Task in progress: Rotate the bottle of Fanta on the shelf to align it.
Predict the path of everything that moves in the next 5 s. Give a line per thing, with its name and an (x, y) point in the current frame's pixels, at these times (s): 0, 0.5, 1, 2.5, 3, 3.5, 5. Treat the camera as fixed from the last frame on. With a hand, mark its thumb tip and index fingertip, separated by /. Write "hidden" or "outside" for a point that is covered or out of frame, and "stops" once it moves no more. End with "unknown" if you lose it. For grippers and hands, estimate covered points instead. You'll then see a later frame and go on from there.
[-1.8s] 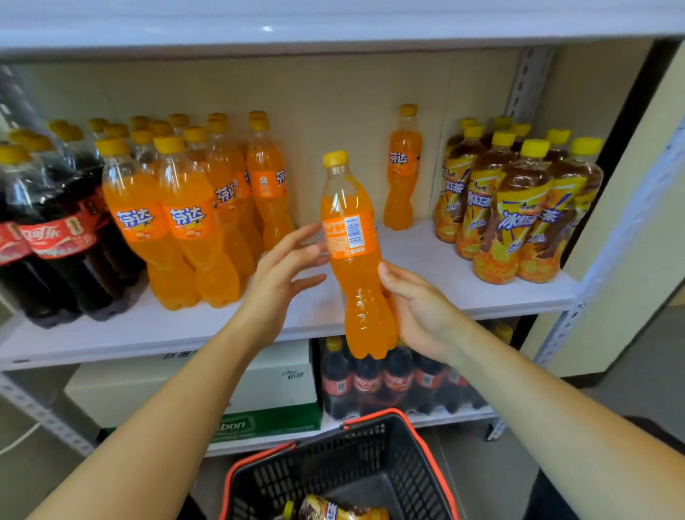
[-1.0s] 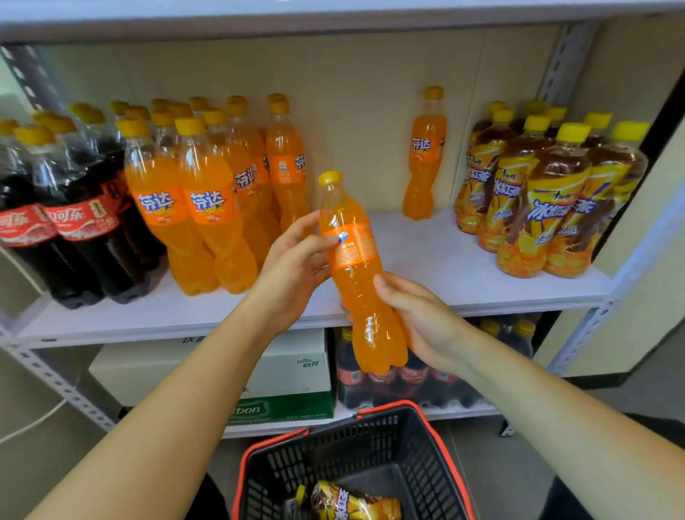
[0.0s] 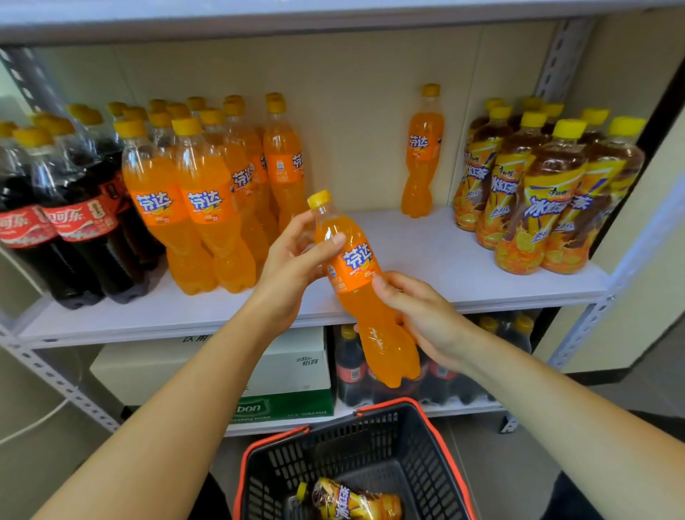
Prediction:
orange Fanta bottle: (364, 289) (385, 336) (394, 329) (403, 269) (396, 267) (432, 195) (448, 158)
orange Fanta bottle: (286, 169) (286, 169) (286, 169) (286, 169) (286, 169) (286, 169) (397, 224)
left hand: (340, 238)/(333, 212) (344, 269)/(347, 250) (331, 262)/(343, 243) (385, 309)/(384, 251) (378, 301)/(373, 282) (318, 232)/(302, 211) (404, 285)/(395, 256)
right hand: (376, 279)/(361, 285) (383, 356)/(376, 312) (391, 348)/(384, 305) (412, 265)/(391, 264) (399, 280)/(389, 260) (411, 240)/(440, 188) (406, 254)/(397, 220)

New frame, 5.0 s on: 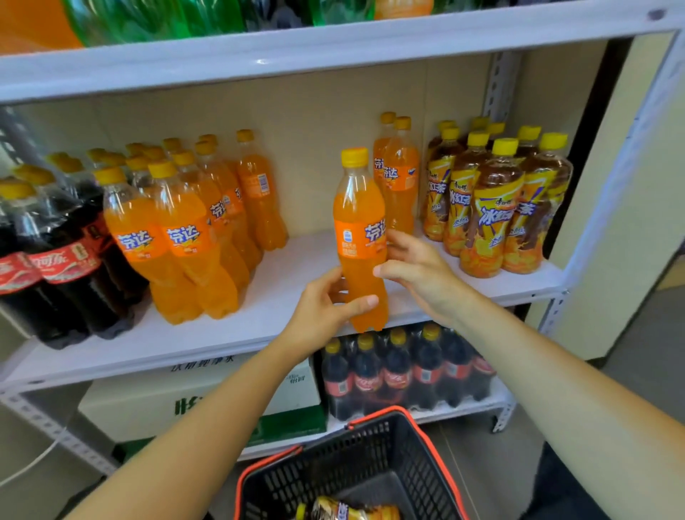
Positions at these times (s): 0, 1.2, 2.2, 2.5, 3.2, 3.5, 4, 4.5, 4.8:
orange Fanta bottle: (362, 242) (390, 284) (395, 306) (386, 303) (388, 316) (381, 319) (382, 328) (394, 339) (395, 339)
left hand: (374, 297)/(365, 271) (358, 338)/(348, 305) (395, 367)/(376, 317) (376, 352)/(366, 296) (390, 356)/(381, 303) (393, 351)/(376, 305) (381, 370)/(365, 315) (393, 381)/(369, 323) (390, 380)/(374, 324)
right hand: (373, 269)/(362, 239) (430, 239)/(422, 228) (422, 238)/(412, 239) (421, 244)/(408, 231) (409, 248)/(399, 242) (402, 250)/(403, 244) (419, 248)/(418, 224) (418, 271)/(421, 241) (431, 251)/(429, 233)

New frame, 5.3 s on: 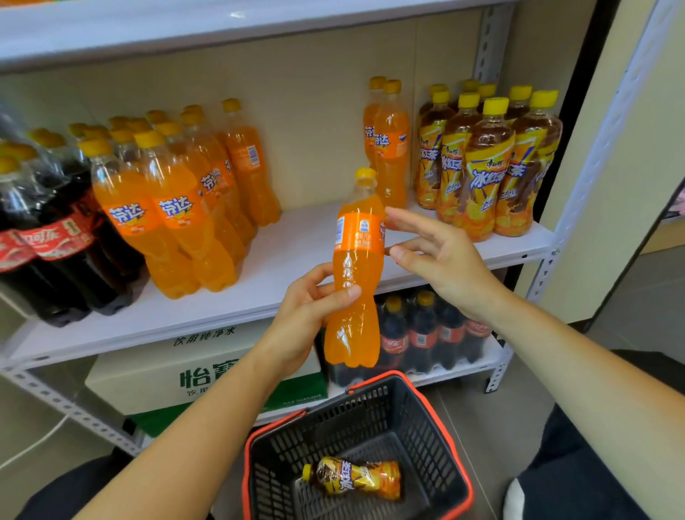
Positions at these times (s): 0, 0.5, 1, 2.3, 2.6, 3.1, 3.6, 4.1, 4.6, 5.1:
orange Fanta bottle: (358, 268) (321, 248) (305, 240) (398, 163) (400, 156) stops
orange Fanta bottle: (249, 163) (249, 163) (249, 163) (249, 163) (251, 159) (317, 161) (331, 185) (313, 217) (340, 252) (373, 242)
left hand: (355, 293)/(353, 270) (324, 242)/(338, 251) (319, 247)/(315, 242) (286, 211)/(255, 195) (289, 198)/(250, 178) (309, 200)/(291, 186) (308, 210)/(291, 192) (305, 227)/(277, 229) (343, 269)/(321, 275) (368, 307)/(345, 269)
right hand: (391, 251)/(388, 208) (347, 303)/(347, 247) (340, 314)/(341, 250) (379, 224)/(396, 201) (380, 220)/(405, 194) (381, 220)/(399, 196) (381, 218)/(398, 196) (386, 222)/(407, 199) (369, 238)/(383, 233) (390, 207)/(399, 198)

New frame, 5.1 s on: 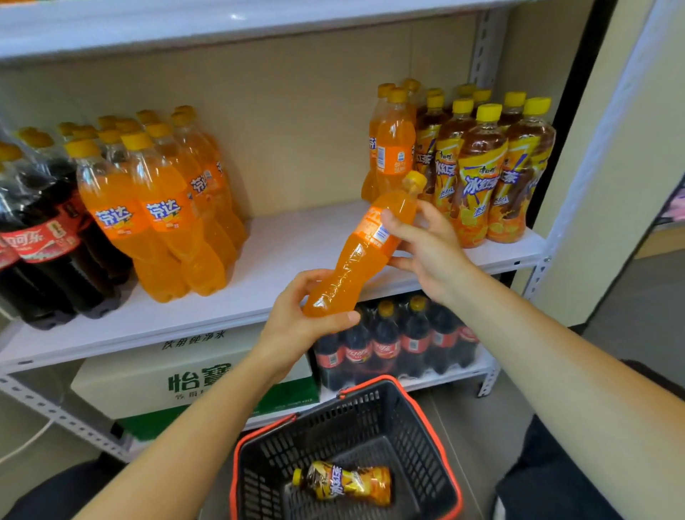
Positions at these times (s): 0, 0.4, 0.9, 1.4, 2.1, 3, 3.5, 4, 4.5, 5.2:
orange Fanta bottle: (364, 249) (374, 251) (365, 259) (364, 269) (360, 317) (330, 271) (293, 258) (287, 244) (352, 219) (409, 174)
left hand: (358, 315)/(335, 275) (337, 297)/(339, 283) (366, 314)/(336, 276) (359, 317)/(354, 294) (367, 363)/(344, 321) (335, 296)/(341, 286) (306, 259)/(320, 263) (308, 262)/(313, 255) (346, 248)/(359, 244) (350, 216)/(353, 206)
right hand: (382, 213)/(391, 203) (411, 206)/(405, 196) (390, 208)/(392, 201) (382, 211)/(376, 199) (394, 264)/(381, 232) (369, 282)/(357, 243) (330, 306)/(326, 259) (326, 312)/(327, 268) (346, 277)/(353, 242) (397, 221)/(414, 194)

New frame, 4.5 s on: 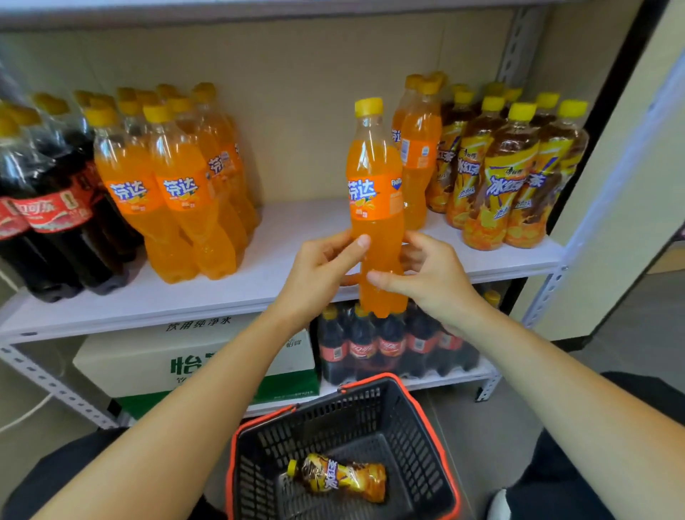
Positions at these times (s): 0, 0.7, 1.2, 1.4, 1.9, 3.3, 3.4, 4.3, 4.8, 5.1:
orange Fanta bottle: (377, 210) (433, 168) (436, 164) (436, 164) (435, 163) (445, 166) (445, 165) (453, 166) stops
orange Fanta bottle: (387, 174) (387, 174) (389, 167) (390, 169) (393, 169) (406, 123) stops
left hand: (366, 240)/(379, 237) (366, 209)/(369, 199) (387, 191)/(383, 176) (377, 193)/(378, 186) (379, 195)/(384, 188) (406, 204)/(405, 185) (406, 205)/(401, 183) (443, 224)/(421, 187) (259, 244)/(249, 227) (232, 239)/(174, 225)
right hand: (364, 270)/(373, 234) (415, 217)/(435, 191) (418, 216)/(431, 200) (418, 217)/(431, 200) (418, 213)/(431, 197) (431, 223)/(456, 202) (430, 223)/(456, 201) (466, 238)/(510, 205) (370, 273)/(370, 260) (360, 272)/(361, 264)

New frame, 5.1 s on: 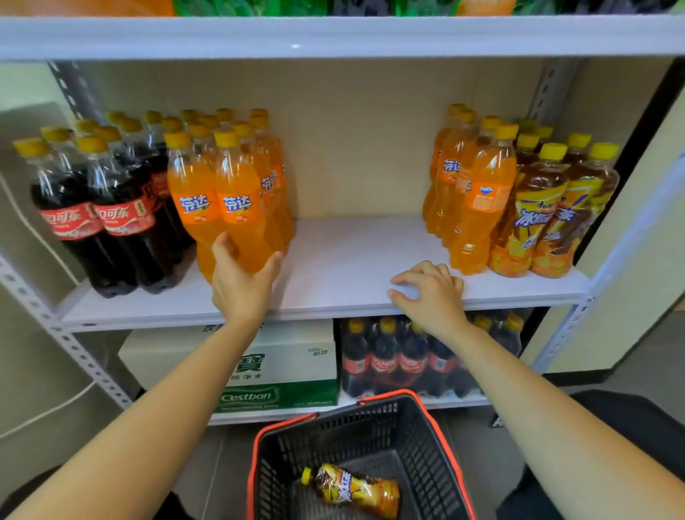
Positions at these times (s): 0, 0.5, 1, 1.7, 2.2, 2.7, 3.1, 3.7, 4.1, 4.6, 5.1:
orange Fanta bottle: (243, 208) (292, 238) (376, 288) (383, 312) (394, 306) (408, 285) (405, 289) (406, 284) (406, 276) (397, 276) (401, 280)
left hand: (276, 251)/(224, 236) (297, 271)/(269, 246) (353, 331)/(347, 278) (373, 335)/(383, 313) (392, 333)/(382, 299) (410, 352)/(388, 287) (403, 341)/(395, 304) (413, 322)/(392, 293) (396, 309)/(391, 289) (390, 310)/(376, 283) (395, 319)/(390, 292)
right hand: (389, 290)/(391, 282) (388, 280)/(394, 256) (440, 251)/(431, 242) (460, 255)/(453, 233) (404, 288)/(455, 228) (425, 252)/(425, 245) (425, 251)/(427, 234) (429, 250)/(427, 235) (430, 251)/(420, 239) stops

